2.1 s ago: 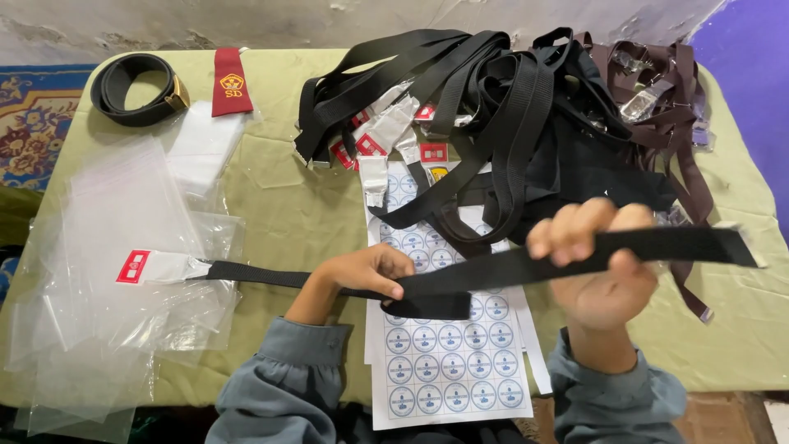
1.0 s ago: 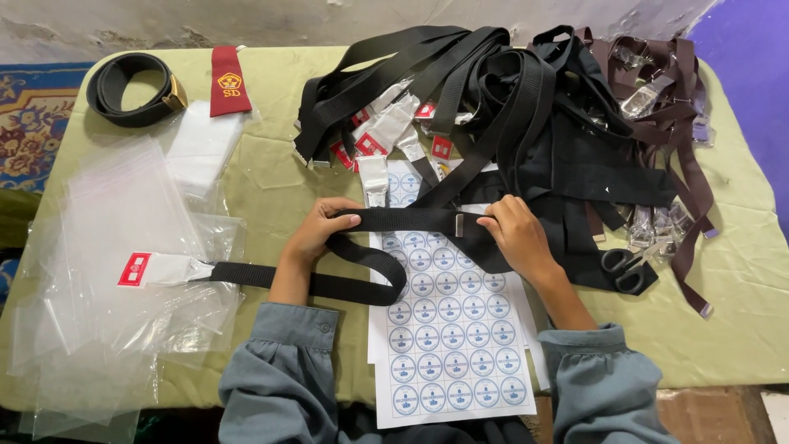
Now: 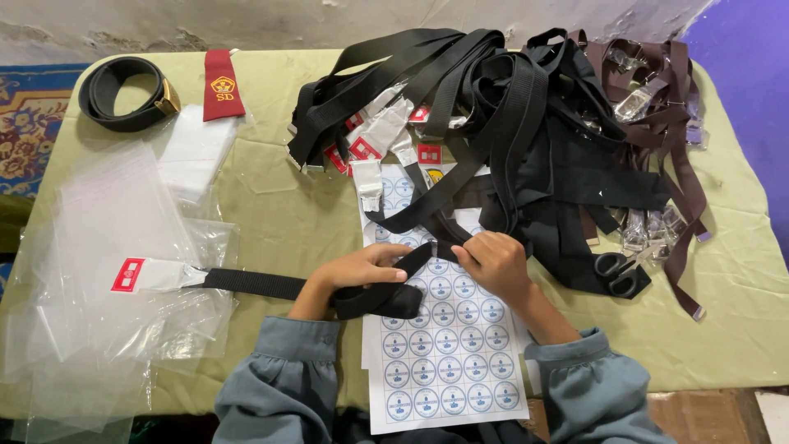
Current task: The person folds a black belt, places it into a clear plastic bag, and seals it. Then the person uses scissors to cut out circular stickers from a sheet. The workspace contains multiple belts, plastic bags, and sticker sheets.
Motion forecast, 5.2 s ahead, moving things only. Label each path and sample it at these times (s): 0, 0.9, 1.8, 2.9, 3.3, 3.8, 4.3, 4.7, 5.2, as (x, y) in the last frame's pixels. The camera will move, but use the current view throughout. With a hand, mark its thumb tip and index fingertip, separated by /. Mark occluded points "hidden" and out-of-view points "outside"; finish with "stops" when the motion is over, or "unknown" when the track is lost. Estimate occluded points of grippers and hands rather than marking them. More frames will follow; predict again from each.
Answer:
black webbing belt with red-tagged buckle: (376, 294) (389, 303) (390, 302) (387, 288) (392, 285) (397, 289) (395, 270) (395, 245) (410, 250)
left hand: (404, 275)/(422, 254) (433, 265)/(418, 271) (422, 259)/(415, 256) (416, 254)/(418, 240) (410, 245)/(404, 235) (419, 254)/(420, 248) (407, 256)/(408, 236) (391, 247)/(387, 228) (396, 246)/(380, 243)
right hand: (452, 247)/(472, 260) (427, 264)/(441, 277) (432, 259)/(436, 237) (431, 257)/(426, 234) (423, 268)/(419, 259) (431, 262)/(416, 265) (433, 254)/(437, 252) (449, 252)/(453, 246) (437, 249)/(441, 253)

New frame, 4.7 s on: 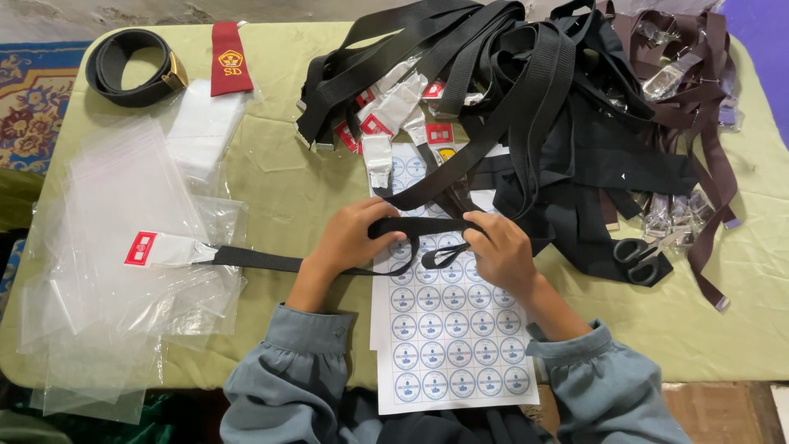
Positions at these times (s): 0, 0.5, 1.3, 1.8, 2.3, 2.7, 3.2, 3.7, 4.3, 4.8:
black webbing belt with red-tagged buckle: (407, 234) (422, 239) (417, 229) (418, 223) (420, 226) (416, 225) (420, 228) (413, 227) (411, 246) (413, 268)
left hand: (402, 236)/(399, 216) (407, 235)/(391, 231) (400, 243)/(393, 211) (355, 234)/(373, 192) (408, 231)/(414, 223) (399, 235)/(393, 228) (401, 233)/(406, 210) (400, 226)/(376, 217) (404, 224)/(401, 217) (425, 250)/(421, 246)
right hand: (463, 243)/(467, 237) (450, 239)/(454, 243) (442, 238)/(453, 232) (442, 241)/(450, 232) (439, 247)/(451, 237) (445, 241)/(440, 226) (447, 240)/(447, 225) (442, 241)/(443, 241) (421, 279)/(417, 275) (426, 268)/(428, 241)

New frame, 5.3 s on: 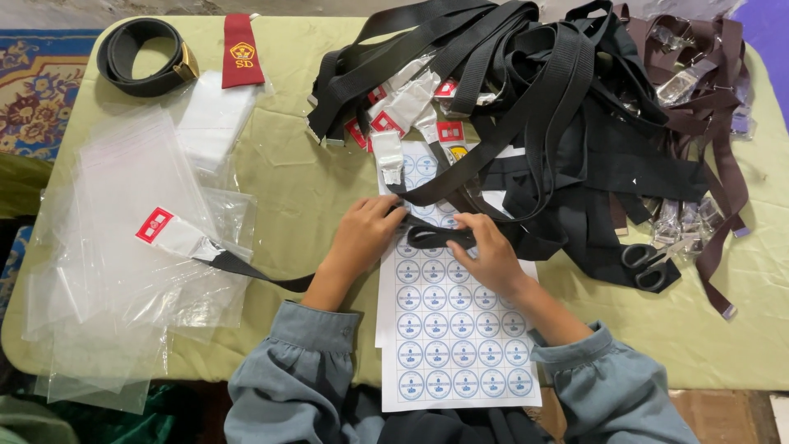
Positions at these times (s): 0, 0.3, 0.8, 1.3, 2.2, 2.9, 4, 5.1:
black webbing belt with red-tagged buckle: (429, 236) (441, 229) (441, 234) (428, 253) (423, 263) (439, 226) (423, 267) (445, 229)
left hand: (400, 219)/(403, 213) (406, 222)/(405, 219) (424, 234)/(413, 230) (422, 228)/(409, 224) (430, 247)/(411, 233) (422, 239)/(398, 227) (434, 245)/(424, 237) (422, 238)/(399, 226)
right hand: (452, 241)/(456, 217) (464, 235)/(461, 219) (457, 246)/(455, 226) (441, 263)/(433, 251) (431, 274)/(441, 249) (454, 237)/(467, 224) (421, 285)/(433, 260) (457, 234)/(470, 225)

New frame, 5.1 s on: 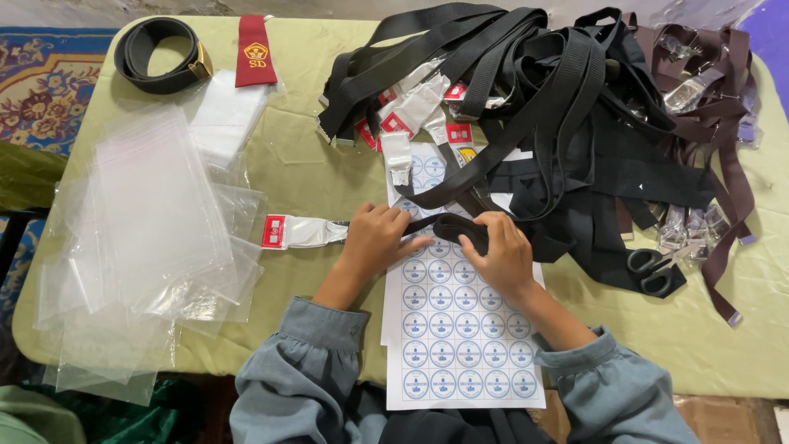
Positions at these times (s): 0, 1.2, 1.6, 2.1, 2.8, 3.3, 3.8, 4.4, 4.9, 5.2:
black webbing belt with red-tagged buckle: (451, 229) (429, 260) (426, 272) (435, 249) (441, 233) (442, 231) (435, 235) (439, 238) (441, 241) (441, 246)
left hand: (429, 238)/(406, 225) (434, 242)/(437, 224) (440, 253)/(432, 234) (424, 229)/(406, 225) (402, 208)/(379, 212) (394, 209)/(376, 225) (409, 244)/(409, 248) (415, 241)/(425, 229) (429, 252)/(429, 208) (426, 256)/(438, 219)
right hand: (463, 235)/(477, 226) (438, 269)/(450, 244) (428, 286)/(435, 251) (440, 261)/(451, 238) (457, 239)/(466, 221) (461, 235)/(470, 234) (458, 237)/(465, 237) (456, 242)/(465, 243) (452, 247)/(460, 246) (475, 241)/(452, 238)

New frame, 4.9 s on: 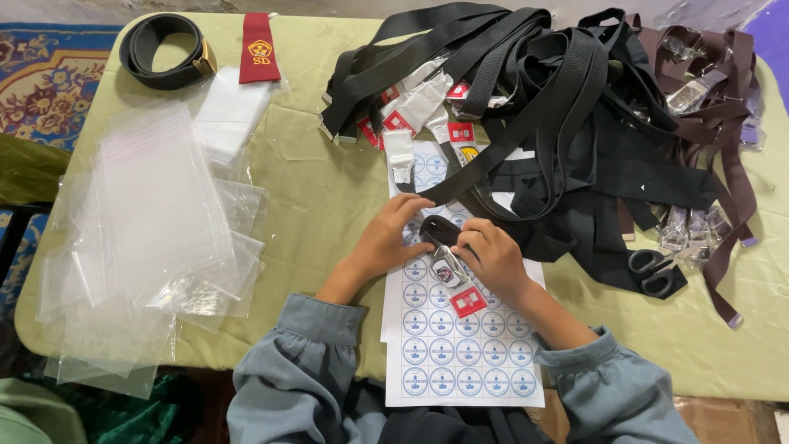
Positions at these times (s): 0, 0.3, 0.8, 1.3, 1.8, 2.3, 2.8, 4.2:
black webbing belt with red-tagged buckle: (444, 239) (443, 244) (437, 237) (436, 231) (436, 232) (432, 234) (433, 234) (457, 216)
left hand: (432, 250)/(432, 206) (429, 254)/(441, 218) (423, 249)/(428, 219) (427, 251)/(428, 221) (430, 252)/(429, 220) (427, 257)/(430, 222) (305, 171)/(303, 160) (376, 193)/(378, 200)
right hand: (454, 245)/(462, 245) (478, 240)/(455, 237) (449, 261)/(448, 217) (467, 236)/(489, 211) (454, 251)/(469, 221) (449, 256)/(448, 221) (450, 253)/(453, 232) (472, 236)/(483, 223)

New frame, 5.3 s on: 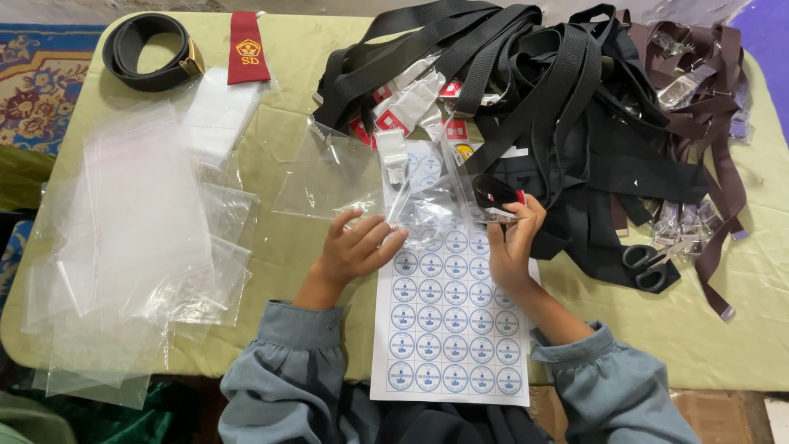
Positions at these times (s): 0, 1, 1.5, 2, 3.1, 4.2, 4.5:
black webbing belt with red-tagged buckle: (493, 200) (462, 218) (436, 249) (431, 244) (434, 228) (435, 230) (434, 221)
clear plastic bag: (370, 183) (394, 161) (398, 182) (418, 194) (415, 188) (433, 197) (434, 185)
left hand: (396, 230)/(407, 233) (374, 219)/(389, 194) (367, 237)/(408, 182) (405, 247)/(425, 196) (436, 256)/(424, 197) (435, 275)/(432, 206) (426, 258)/(426, 210)
right hand: (492, 224)/(506, 213) (470, 235)/(478, 221) (455, 250)/(455, 232) (454, 253)/(447, 233) (455, 246)/(484, 220) (457, 245)/(470, 237) (460, 239)/(463, 241)

